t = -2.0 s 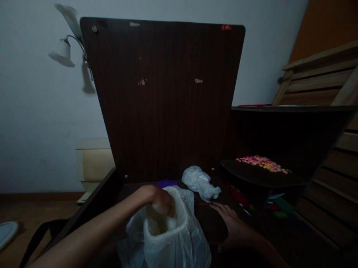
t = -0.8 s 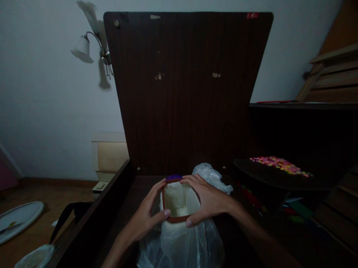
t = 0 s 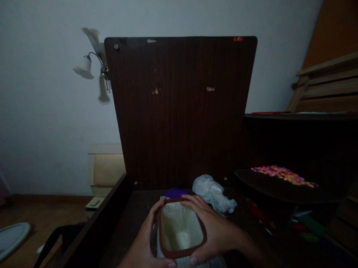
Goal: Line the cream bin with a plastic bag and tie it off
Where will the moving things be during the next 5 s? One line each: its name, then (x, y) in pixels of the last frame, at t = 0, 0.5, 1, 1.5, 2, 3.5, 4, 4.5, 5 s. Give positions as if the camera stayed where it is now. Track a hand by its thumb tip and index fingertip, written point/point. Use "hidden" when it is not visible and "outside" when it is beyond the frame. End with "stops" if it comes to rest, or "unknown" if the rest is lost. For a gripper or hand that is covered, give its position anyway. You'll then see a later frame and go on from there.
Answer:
cream plastic bin: (181, 234) (181, 234) (183, 238) (183, 240) (182, 238) (169, 242) (166, 231) (167, 227) (167, 228)
white plastic bag liner: (182, 246) (181, 245) (183, 263) outside (181, 265) (170, 264) (166, 250) (166, 243) (165, 242)
brown bin rim ring: (182, 227) (182, 227) (182, 229) (182, 228) (181, 222) (167, 225) (164, 215) (166, 211) (166, 214)
left hand: outside/(164, 202) (170, 264)/(164, 204) (175, 261)/(164, 205) (176, 258)/(165, 205) (179, 263)/(164, 201) (173, 260)/(144, 209) (152, 234)/(151, 208) (171, 258)/(144, 211) (168, 258)/(142, 201)
right hand: outside/(176, 204) outside/(182, 202) (191, 263)/(183, 200) (192, 257)/(184, 199) (202, 253)/(193, 201) (190, 261)/(184, 226) (193, 221)/(186, 193) (182, 243)/(168, 213) (176, 229)/(172, 189)

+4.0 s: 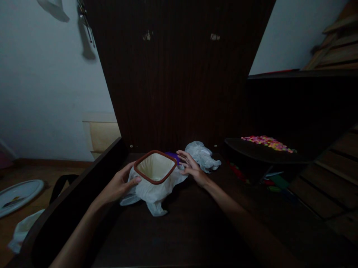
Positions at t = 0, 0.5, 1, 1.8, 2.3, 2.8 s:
white plastic bag liner: (154, 189) (155, 185) (155, 185) (157, 186) (156, 185) (156, 182)
left hand: (143, 177)/(143, 162) (158, 193)/(136, 163) (156, 194)/(135, 155) (151, 209)/(134, 155) (157, 183)/(147, 155) (157, 184)/(149, 158)
right hand: (180, 172)/(176, 152) (169, 186)/(159, 167) (165, 177)/(164, 149) (176, 166)/(167, 143) (163, 178)/(158, 150) (165, 182)/(159, 150)

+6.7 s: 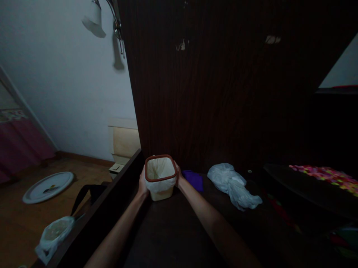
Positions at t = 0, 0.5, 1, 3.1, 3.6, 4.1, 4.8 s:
cream plastic bin: (161, 179) (161, 175) (161, 174) (163, 170) stops
white plastic bag liner: (161, 179) (161, 174) stops
brown bin rim ring: (160, 167) (161, 164) (161, 163) (163, 160) stops
left hand: (147, 164)/(154, 164) (145, 160)/(150, 161) (144, 174)/(140, 164) (159, 178)/(153, 166) (148, 157)/(155, 159) (144, 156)/(144, 154) (189, 216)/(192, 204)

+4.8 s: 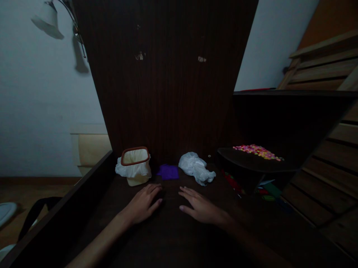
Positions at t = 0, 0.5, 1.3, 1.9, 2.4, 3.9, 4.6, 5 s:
cream plastic bin: (136, 167) (136, 167) (136, 167) (136, 167) (136, 167) (138, 168) (173, 196) (172, 198)
white plastic bag liner: (134, 167) (134, 167) (134, 167) (134, 167) (134, 167) (138, 161) (177, 217) (174, 220)
brown bin rim ring: (135, 156) (135, 156) (135, 156) (135, 156) (135, 156) (136, 156) (173, 188) (170, 188)
left hand: (161, 201)/(164, 191) (162, 212)/(167, 195) (161, 214)/(167, 195) (162, 214)/(166, 196) (162, 214)/(166, 196) (134, 166)/(141, 166) (153, 202)/(164, 209) (148, 201)/(162, 198)
right hand: (180, 209)/(176, 194) (175, 210)/(172, 194) (179, 214)/(174, 198) (179, 214)/(174, 198) (179, 214)/(174, 198) (179, 212)/(175, 197) (185, 208)/(174, 160) (181, 209)/(170, 161)

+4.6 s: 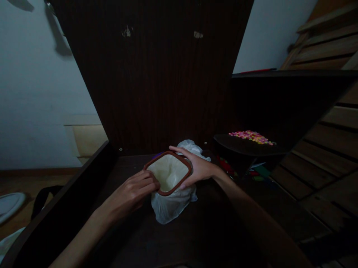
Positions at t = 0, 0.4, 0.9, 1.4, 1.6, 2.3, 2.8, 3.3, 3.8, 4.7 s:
cream plastic bin: (169, 180) (168, 182) (160, 180) (157, 181) (157, 181) (155, 183) (154, 183) (156, 185) stops
white plastic bag liner: (172, 198) (170, 200) (162, 194) (163, 196) (163, 196) (165, 197) (164, 196) (162, 195) stops
brown bin rim ring: (168, 173) (166, 173) (159, 170) (157, 172) (156, 171) (153, 169) (151, 166) (201, 167) (218, 195) (212, 187)
left hand: (149, 186)/(160, 191) (145, 185)/(158, 182) (135, 180)/(140, 169) (159, 199)/(148, 164) (160, 198)/(154, 173) (157, 202)/(152, 173) (158, 204)/(156, 180) (154, 207)/(147, 178) (149, 226)/(146, 184) (145, 210)/(144, 187)
right hand: (180, 190)/(170, 147) (177, 191)/(166, 149) (165, 188)/(164, 156) (164, 191)/(159, 153) (163, 191)/(159, 156) (158, 190)/(157, 154) (156, 187)/(157, 154) (202, 185)/(206, 159) (215, 208)/(223, 188) (195, 197)/(194, 184)

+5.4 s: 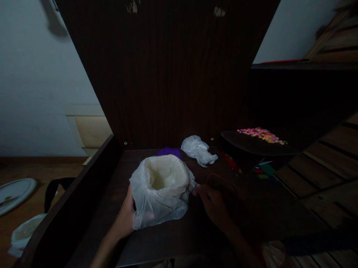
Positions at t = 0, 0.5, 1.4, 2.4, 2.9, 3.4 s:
white plastic bag liner: (161, 195) (156, 188) (170, 153) (162, 126) (160, 122) (156, 130)
left hand: (154, 213)/(139, 175) (147, 198)/(130, 159) (177, 148)/(165, 113) (157, 132)/(158, 122) (158, 128)/(158, 123) (152, 132)/(161, 124)
right hand: (198, 186)/(195, 195) (183, 207)/(194, 172) (174, 133)/(172, 130) unknown

